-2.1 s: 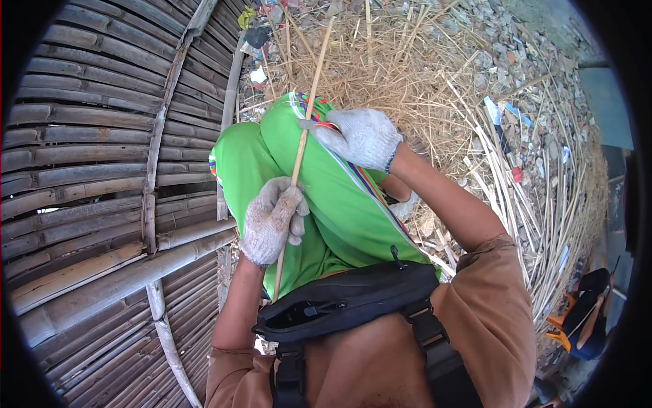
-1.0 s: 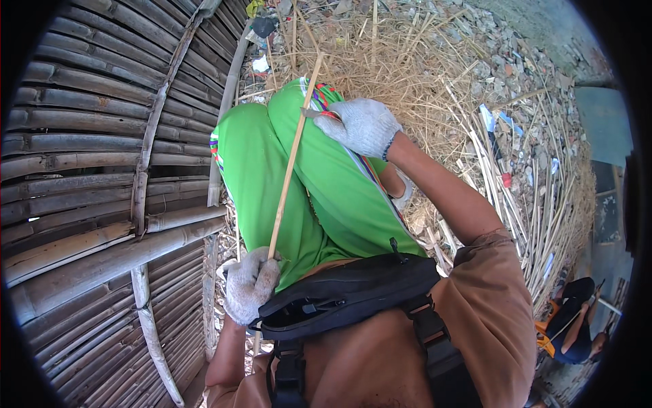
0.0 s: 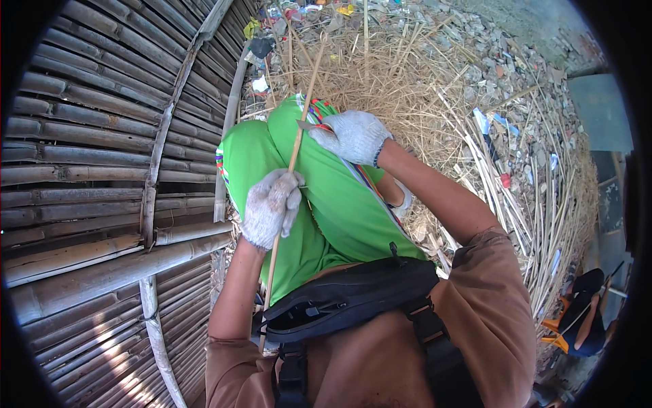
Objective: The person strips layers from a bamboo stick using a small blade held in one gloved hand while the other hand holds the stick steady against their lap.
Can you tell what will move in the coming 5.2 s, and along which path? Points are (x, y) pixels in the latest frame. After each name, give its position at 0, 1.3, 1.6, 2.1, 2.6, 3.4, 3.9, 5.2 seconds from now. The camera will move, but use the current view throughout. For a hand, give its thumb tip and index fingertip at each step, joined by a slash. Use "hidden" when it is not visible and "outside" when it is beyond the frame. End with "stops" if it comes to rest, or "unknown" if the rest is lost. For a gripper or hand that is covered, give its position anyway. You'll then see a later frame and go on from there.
thin bamboo stick: (291, 166) (269, 248) (272, 247) (266, 272) (293, 180) (292, 167) (283, 202) (279, 217)
left hand: (290, 179)/(301, 188) (255, 314)/(263, 313) (262, 305)/(267, 304) (262, 347)/(260, 339) (281, 228)/(284, 228) (291, 181)/(297, 187) (277, 232)/(285, 234) (272, 253)/(283, 257)
right hand: (313, 136)/(332, 137) (312, 138)/(333, 138) (311, 137)/(334, 138) (319, 129)/(338, 131) (366, 80)/(364, 103) (309, 137)/(331, 140) (311, 131)/(335, 136) (310, 131)/(332, 136)

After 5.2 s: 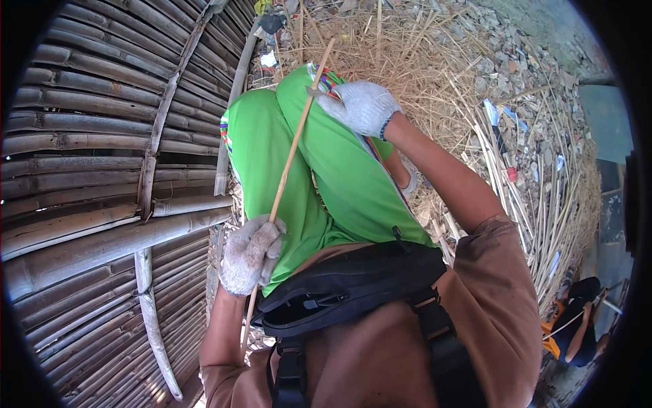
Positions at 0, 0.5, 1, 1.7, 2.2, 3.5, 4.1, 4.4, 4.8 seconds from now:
thin bamboo stick: (281, 188) (281, 196) (282, 186) (273, 218) (279, 182) (282, 164) (265, 218) (271, 200) (287, 141)
left hand: (272, 225)/(283, 231) (271, 231)/(283, 238) (273, 206)/(287, 214) (256, 273)/(269, 277) (272, 201)/(284, 209) (280, 178)/(286, 186) (253, 277)/(258, 278) (265, 234)/(267, 236) (289, 149)/(291, 160)

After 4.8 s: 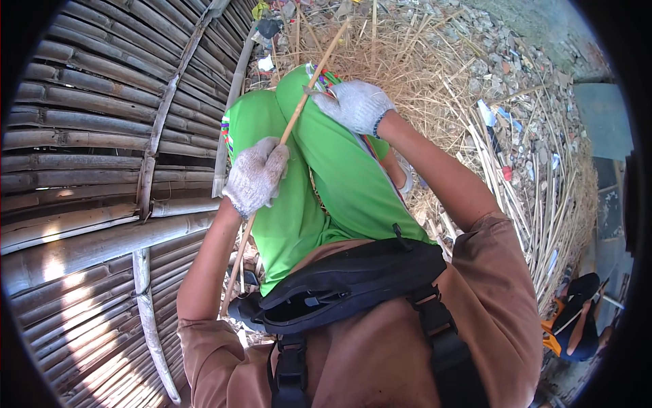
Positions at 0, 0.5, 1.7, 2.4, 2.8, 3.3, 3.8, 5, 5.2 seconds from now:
thin bamboo stick: (283, 141) (262, 200) (264, 182) (273, 155) (282, 134) (252, 203) (272, 155) (252, 205) (260, 186)
left hand: (286, 148)/(288, 159) (252, 240)/(254, 242) (259, 202)/(259, 204) (273, 166)/(267, 166) (281, 143)/(277, 147) (237, 251)/(239, 251) (272, 165)/(265, 168) (235, 260)/(230, 256) (252, 216)/(245, 215)

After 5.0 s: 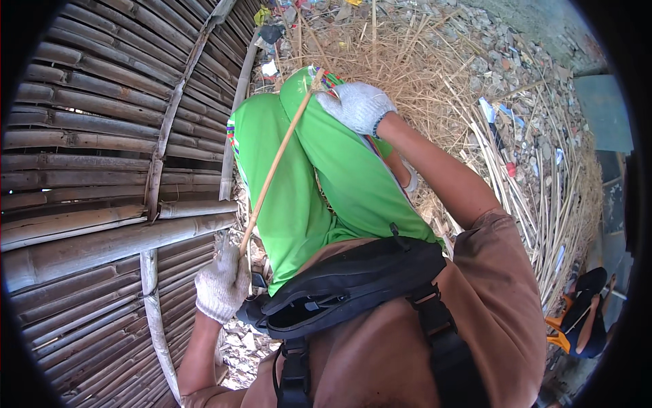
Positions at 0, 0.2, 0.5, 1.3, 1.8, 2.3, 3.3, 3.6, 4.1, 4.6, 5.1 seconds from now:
thin bamboo stick: (259, 204) (266, 186) (297, 111) (255, 196) (255, 213) (290, 122) (253, 201) (258, 192) (293, 118) (251, 185) (263, 173)
left hand: (243, 258)/(238, 254) (259, 214)/(253, 214) (290, 136)/(282, 132) (240, 247)/(231, 240) (238, 264)/(243, 259) (286, 134)/(287, 141) (232, 257)/(235, 254) (249, 224)/(249, 223) (288, 128)/(287, 136) (234, 221)/(235, 221) (252, 195)/(259, 205)

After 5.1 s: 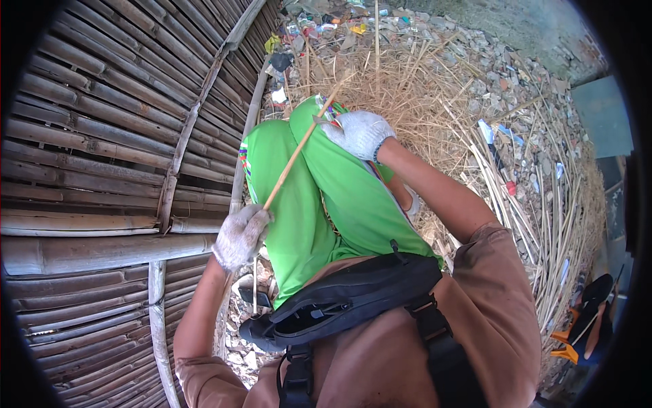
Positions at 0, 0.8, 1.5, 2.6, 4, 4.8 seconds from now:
thin bamboo stick: (273, 194) (276, 181) (271, 189) (252, 211) (240, 211) (293, 145)
left hand: (262, 214)/(268, 224) (270, 195)/(275, 206) (267, 207)/(264, 211) (228, 258)/(229, 255) (214, 253)/(215, 253) (286, 161)/(279, 161)

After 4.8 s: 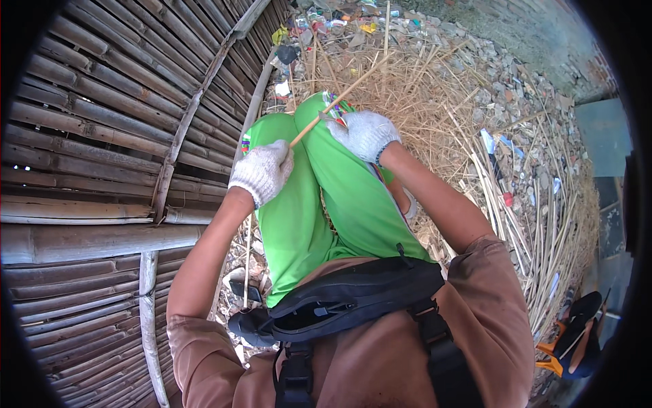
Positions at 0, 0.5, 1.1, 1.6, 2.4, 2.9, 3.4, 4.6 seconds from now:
thin bamboo stick: (296, 141) (250, 193) (269, 179) (278, 161) (263, 183) (287, 146) (238, 200) (240, 193)
left hand: (288, 156)/(280, 155) (232, 222)/(231, 218) (263, 192)/(260, 198) (273, 173)/(268, 183) (257, 199)/(251, 197) (281, 160)/(274, 159) (216, 233)/(214, 228) (220, 221)/(218, 218)

